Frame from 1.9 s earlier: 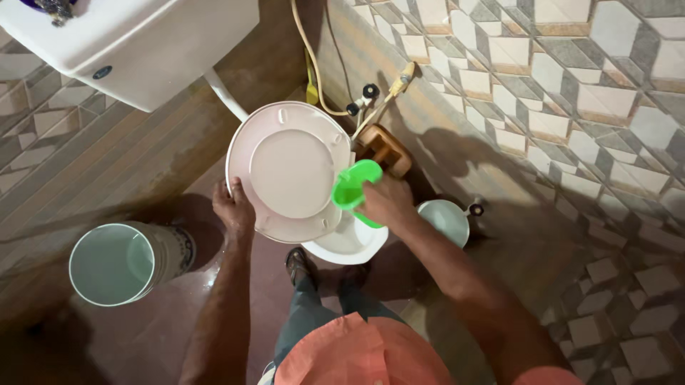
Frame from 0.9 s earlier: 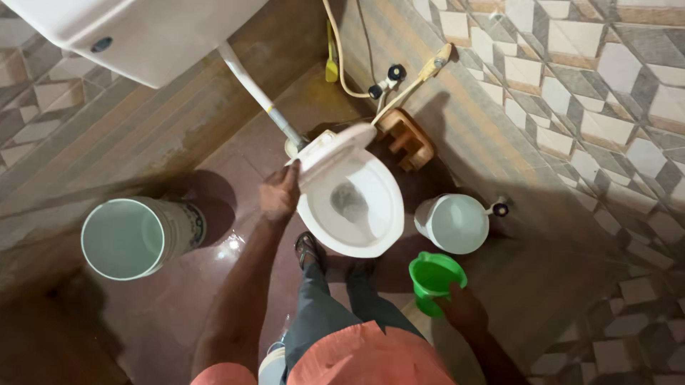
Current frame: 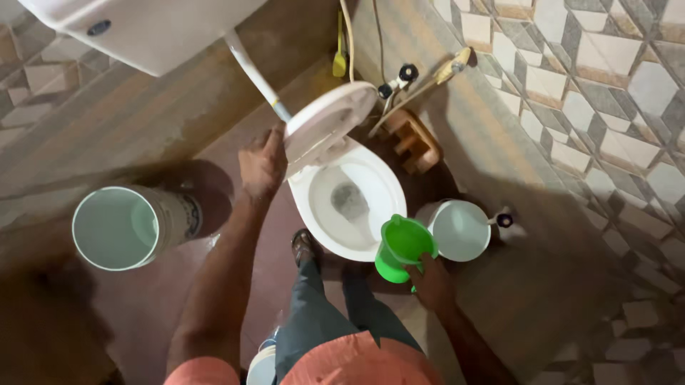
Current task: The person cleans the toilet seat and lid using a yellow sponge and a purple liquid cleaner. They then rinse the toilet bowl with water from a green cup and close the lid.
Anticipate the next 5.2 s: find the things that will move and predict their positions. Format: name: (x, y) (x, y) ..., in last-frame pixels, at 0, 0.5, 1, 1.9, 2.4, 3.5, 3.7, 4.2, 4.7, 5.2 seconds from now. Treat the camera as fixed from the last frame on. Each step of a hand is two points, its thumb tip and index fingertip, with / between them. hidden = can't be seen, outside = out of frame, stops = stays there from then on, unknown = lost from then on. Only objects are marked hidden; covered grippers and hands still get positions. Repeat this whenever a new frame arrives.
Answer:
green plastic mug: (404, 247) (399, 211) (405, 171) (417, 197) (409, 177) (418, 200) (412, 196) stops
white toilet lid with seat: (326, 126) (337, 177) (331, 170) (349, 187) (349, 176) (353, 187) (350, 187) (348, 184) stops
left hand: (277, 136)/(284, 122) (334, 214)/(342, 193) (346, 219)/(353, 196) (300, 143)/(297, 141) (301, 143)/(293, 140) (326, 135)/(318, 129) (325, 134)/(320, 124) (322, 132)/(316, 120) (326, 125)/(320, 126) (333, 102)/(324, 96)
right hand: (406, 264)/(416, 259) (412, 214)/(404, 215) (379, 178)/(386, 174) (398, 216)/(399, 212) (384, 206)/(395, 193) (402, 215)/(396, 218) (397, 210)/(396, 213) (396, 203)/(397, 209) (393, 203)/(392, 206) (390, 202)/(389, 206)

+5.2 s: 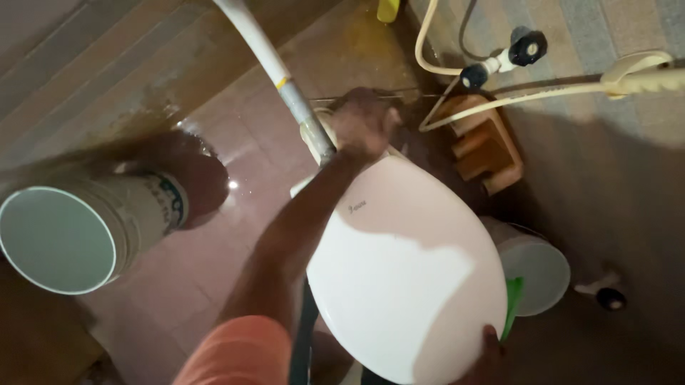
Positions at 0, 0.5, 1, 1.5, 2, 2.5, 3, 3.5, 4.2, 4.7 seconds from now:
green plastic mug: (514, 299) (517, 303) (509, 291) (515, 283) (518, 285) (519, 273) (506, 273) (507, 275) (508, 331) (489, 359)
white toilet lid with seat: (406, 269) (407, 269) (403, 257) (405, 246) (411, 238) (414, 235) (408, 232) (406, 230) (405, 250) (346, 212)
left hand: (402, 107)/(385, 87) (406, 99)/(392, 78) (395, 107)/(384, 81) (318, 140)/(314, 132) (317, 169)/(310, 178) (320, 169)/(307, 174) (316, 164)/(309, 166) (311, 161)/(306, 160) (313, 341)/(317, 324) (242, 293)/(218, 281)
right hand: (481, 307)/(472, 296) (478, 307)/(469, 297) (484, 303)/(475, 296) (492, 305)/(483, 302) (487, 304)/(482, 298) (488, 300)/(482, 291) (478, 299)/(471, 290) (476, 295)/(469, 282) (528, 372)/(503, 321) outside/(482, 368)

